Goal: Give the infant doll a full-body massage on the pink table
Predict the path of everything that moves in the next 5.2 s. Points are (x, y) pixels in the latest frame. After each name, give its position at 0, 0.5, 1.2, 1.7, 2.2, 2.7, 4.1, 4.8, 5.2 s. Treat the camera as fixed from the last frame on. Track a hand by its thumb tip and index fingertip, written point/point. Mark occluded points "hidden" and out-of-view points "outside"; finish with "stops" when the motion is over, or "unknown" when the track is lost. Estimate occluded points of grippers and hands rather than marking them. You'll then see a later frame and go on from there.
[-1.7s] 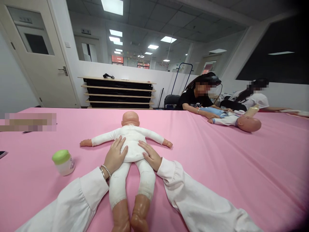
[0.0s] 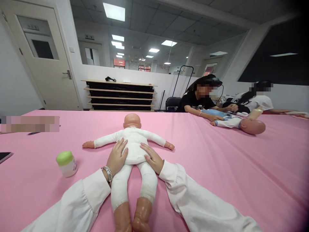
left hand: (127, 148)/(128, 140) (127, 148)/(128, 140) (127, 146)/(129, 138) (126, 146)/(128, 138) (125, 145)/(128, 138) (125, 144)/(127, 137) (125, 145)/(125, 136) (132, 177)/(140, 173) (128, 169)/(135, 162)
right hand: (144, 156)/(139, 146) (145, 156)/(140, 146) (138, 145)/(139, 137) (136, 168)/(135, 147) (142, 174)/(136, 174) (143, 182)/(137, 185) (145, 189)/(140, 192) stops

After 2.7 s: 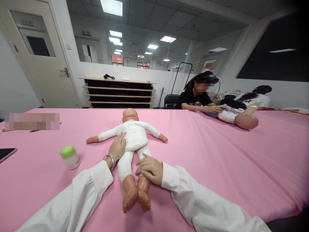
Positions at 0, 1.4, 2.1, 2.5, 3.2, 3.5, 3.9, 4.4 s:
left hand: (125, 139)/(126, 133) (124, 140)/(125, 132) (132, 168)/(139, 165) (128, 161)/(134, 156) (131, 166)/(135, 159) (136, 186)/(146, 184) (130, 165)/(135, 156) (135, 178)/(143, 179)
right hand: (141, 172)/(136, 175) (144, 177)/(139, 181) (143, 177)/(138, 180) (143, 175)/(138, 180) (146, 173)/(139, 177) (145, 169)/(140, 170) (149, 160)/(142, 156) (145, 176)/(140, 174)

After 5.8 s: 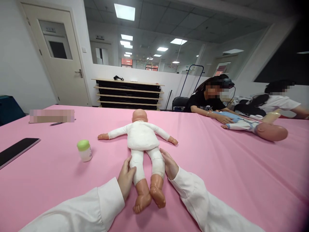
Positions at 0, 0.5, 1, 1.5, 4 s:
infant doll with white cloth body: (141, 140) (141, 140) (146, 140) (147, 141) (147, 146)
left hand: (133, 165)/(130, 155) (139, 165)/(135, 153) (138, 164)/(135, 150) (137, 166)/(134, 152) (152, 114)/(138, 105)
right hand: (161, 152)/(158, 148) (160, 153)/(156, 150) (159, 161)/(149, 160) (161, 167)/(139, 175) (156, 181)/(140, 175)

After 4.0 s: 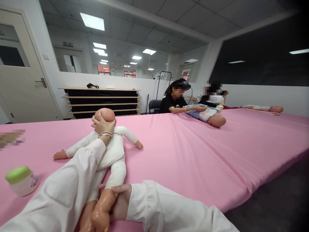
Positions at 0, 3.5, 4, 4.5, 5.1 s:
small bottle with green cap: (22, 181) (22, 181) (22, 175) (64, 176) (22, 176)
left hand: (116, 119)/(99, 111) (93, 162)/(92, 152) (44, 166)/(20, 156) (61, 180)/(79, 171) (42, 169)/(21, 157)

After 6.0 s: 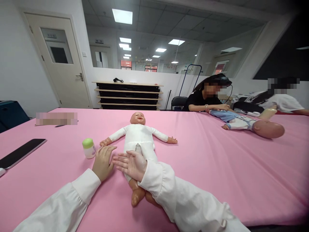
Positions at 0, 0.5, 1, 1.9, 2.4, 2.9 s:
infant doll with white cloth body: (139, 140) (139, 140) (139, 140) hidden hidden (236, 145)
left hand: (113, 156)/(117, 148) (115, 159)/(119, 157) unknown
right hand: (126, 151)/(118, 154) (121, 162)/(116, 162) (128, 149)/(125, 148) unknown

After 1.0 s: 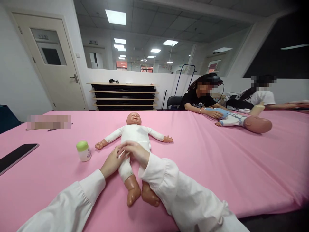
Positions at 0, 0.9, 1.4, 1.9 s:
infant doll with white cloth body: (135, 140) hidden hidden (226, 140)

